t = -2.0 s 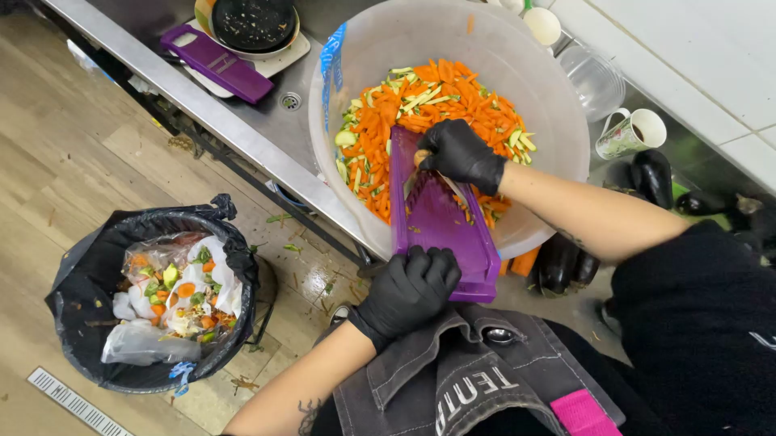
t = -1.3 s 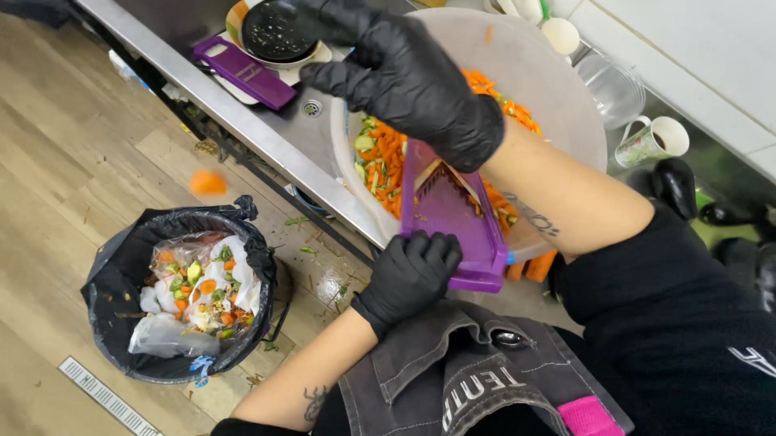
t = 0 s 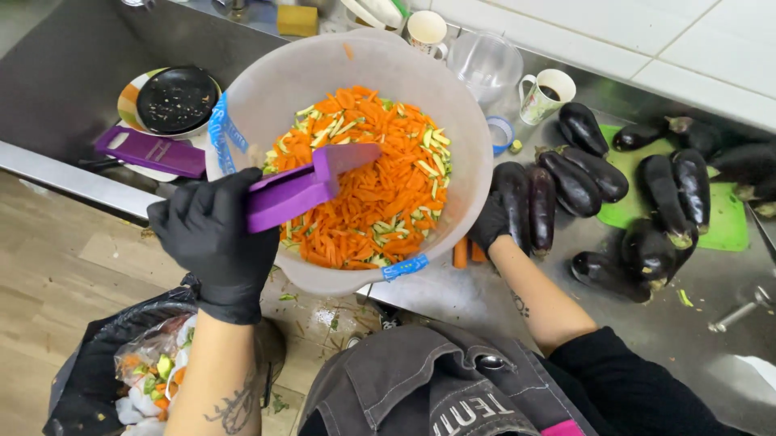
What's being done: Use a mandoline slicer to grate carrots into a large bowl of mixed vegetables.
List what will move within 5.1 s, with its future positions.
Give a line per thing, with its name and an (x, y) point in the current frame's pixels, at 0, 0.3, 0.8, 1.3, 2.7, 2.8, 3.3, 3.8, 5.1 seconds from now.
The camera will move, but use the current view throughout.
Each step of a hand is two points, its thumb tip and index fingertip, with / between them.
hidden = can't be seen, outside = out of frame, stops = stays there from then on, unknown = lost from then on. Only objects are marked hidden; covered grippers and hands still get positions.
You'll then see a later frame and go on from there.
purple mandoline slicer: (309, 184) (286, 224) (299, 226) (348, 252) (377, 264) (382, 279) (378, 260) (373, 266) (384, 287)
large carrot: (478, 249) (478, 249) (503, 253) (592, 182) (318, 200) (333, 261) (326, 157) (317, 180) (353, 255)
left hand: (249, 194)/(249, 179) (241, 244)/(205, 218) (246, 252)/(219, 230) (309, 283)/(311, 248) (382, 327)/(376, 295) (379, 324)/(373, 292) (376, 321)/(372, 288) (369, 315)/(368, 286) (370, 330)/(368, 295)
right hand: (456, 201)/(453, 179) (463, 211)/(458, 186) (498, 251)/(506, 189) (615, 163)/(628, 151) (326, 169)/(337, 165) (353, 218)/(376, 213) (325, 156)/(333, 149) (318, 173)/(326, 166) (322, 189)/(333, 184)

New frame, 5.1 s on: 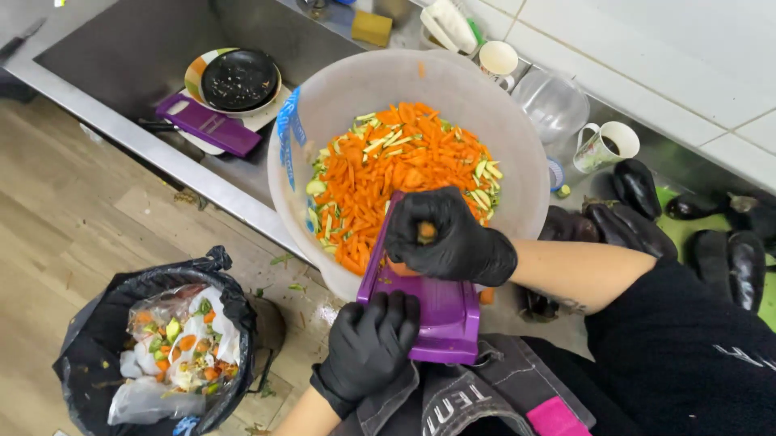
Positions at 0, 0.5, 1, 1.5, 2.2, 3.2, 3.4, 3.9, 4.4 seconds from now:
purple mandoline slicer: (427, 288) (421, 256) (418, 271) (389, 214) (433, 277) (485, 234) (479, 227) (524, 226) (499, 266)
large carrot: (415, 248) (412, 168) (399, 201) (512, 138) (581, 228) (610, 274) (597, 283) (619, 269) (403, 185)
left hand: (404, 325)/(410, 292) (401, 317)/(411, 282) (394, 317)/(402, 281) (327, 236)/(322, 221) (370, 308)/(398, 271) (459, 267)/(462, 258) (457, 272)/(465, 253) (502, 281)/(488, 221) (387, 165)/(411, 169)
right hand: (385, 185)/(397, 183) (389, 167)/(398, 162) (372, 179)/(380, 172) (535, 93)/(544, 98) (637, 210)/(633, 194) (668, 264)/(659, 263) (655, 278)/(648, 276) (697, 269)/(681, 260) (548, 282)/(586, 225)

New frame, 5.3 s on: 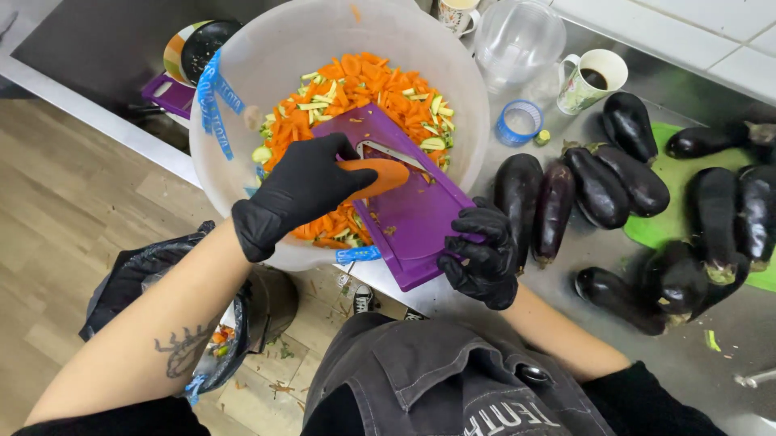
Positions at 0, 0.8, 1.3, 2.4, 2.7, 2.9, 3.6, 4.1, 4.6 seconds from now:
purple mandoline slicer: (400, 196) (392, 210) (394, 213) (398, 219) (397, 225) (392, 219) (404, 215) (396, 213) (396, 210)
large carrot: (370, 178) (375, 194) (369, 149) (368, 170) (385, 187) (369, 143) (391, 161) (356, 119) (375, 198)
left hand: (373, 182)/(356, 165) (376, 223)/(361, 194) (373, 163)/(363, 157) (368, 185)/(354, 148) (386, 200)/(382, 172) (370, 152)/(365, 133) (392, 167)/(385, 150) (357, 126)/(342, 109) (384, 210)/(363, 184)
right hand: (439, 255)/(451, 241) (429, 282)/(436, 274) (424, 293)/(427, 283) (423, 274)/(428, 264) (414, 286)/(421, 276) (417, 282)/(424, 272) (421, 278)/(428, 265) (422, 285)/(427, 275) (417, 286)/(426, 273)

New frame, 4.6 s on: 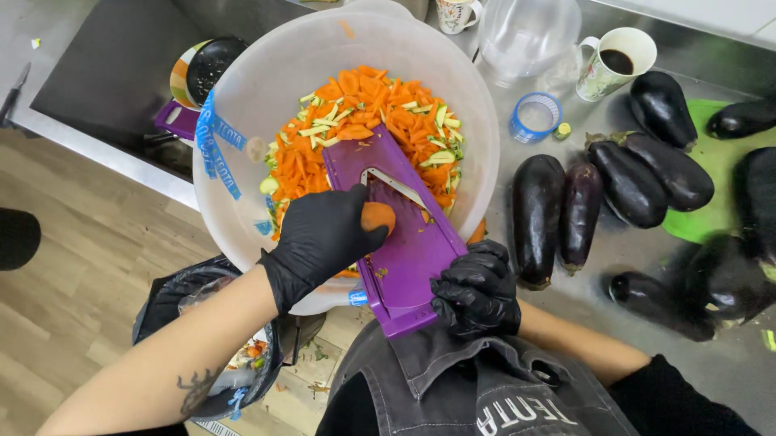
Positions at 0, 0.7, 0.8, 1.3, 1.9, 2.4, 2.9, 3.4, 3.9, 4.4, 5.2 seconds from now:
purple mandoline slicer: (398, 228) (408, 222) (410, 223) (412, 229) (411, 226) (409, 217) (409, 228) (410, 232) (410, 224) (410, 216) (397, 252)
large carrot: (375, 219) (374, 181) (369, 169) (364, 191) (374, 184) hidden hidden hidden hidden hidden (351, 148)
left hand: (385, 231)/(361, 207) (380, 184)/(357, 173) (378, 175)/(356, 161) (370, 188)/(346, 175) (374, 193)/(360, 185) (352, 136)/(341, 133) (395, 203)/(378, 198) (395, 182)/(371, 179) (392, 168)/(375, 168) (352, 119)/(341, 121) (362, 173)/(355, 131)
right hand: (429, 302)/(435, 291) (437, 269)/(444, 271) (438, 270)/(447, 273) (444, 273)/(452, 275) (444, 285)/(448, 282) (442, 276)/(448, 277) (440, 277)/(448, 283) (439, 257)/(448, 269) (442, 247)/(451, 263) (450, 247)/(459, 259) (374, 207)/(380, 126)

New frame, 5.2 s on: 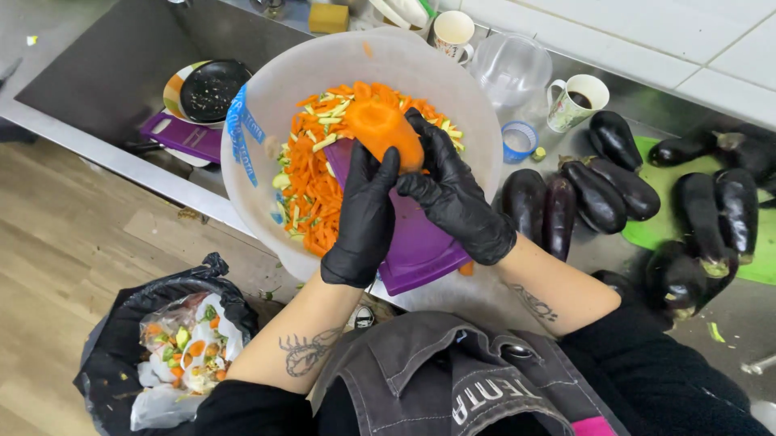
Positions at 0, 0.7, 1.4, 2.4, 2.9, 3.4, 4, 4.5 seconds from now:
purple mandoline slicer: (410, 230) (397, 204) (401, 209) (406, 216) (399, 215) (402, 212) (405, 219) (399, 209)
large carrot: (384, 131) (407, 200) (390, 213) (365, 168) (387, 217) (409, 239) (383, 196) (389, 221)
left hand: (390, 154)/(385, 120) (447, 289)/(438, 244) (433, 293)/(444, 257) (445, 298)/(450, 259) (441, 295)/(446, 256) (443, 296)/(449, 258) (442, 292)/(450, 255) (443, 289)/(450, 254)
right hand: (402, 183)/(412, 119) (410, 170)/(409, 179) (374, 201)/(392, 195) (357, 161)/(372, 159) (379, 204)/(383, 190) (403, 220)/(387, 188) (359, 192)/(383, 168) (382, 214)/(393, 201)

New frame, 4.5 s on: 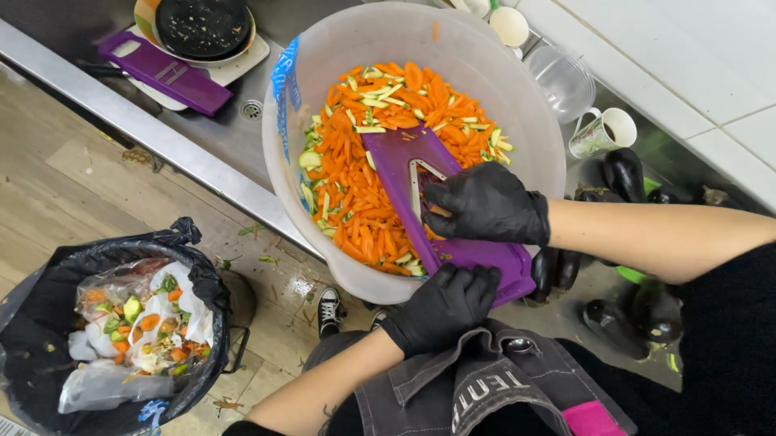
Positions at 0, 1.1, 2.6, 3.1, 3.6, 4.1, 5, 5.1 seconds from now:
purple mandoline slicer: (444, 214) (453, 221) (446, 213) (452, 219) (451, 214) (460, 216) (468, 216) (467, 218)
large carrot: (436, 225) (417, 189) hidden (423, 180) (446, 194) (432, 173) hidden hidden
right hand: (431, 217)/(444, 206) (399, 169)/(412, 154) (430, 207)/(435, 198) (411, 161)/(426, 156) (438, 177)/(439, 172) (419, 158)/(422, 154) (421, 139)/(423, 136) (417, 137)/(420, 134)

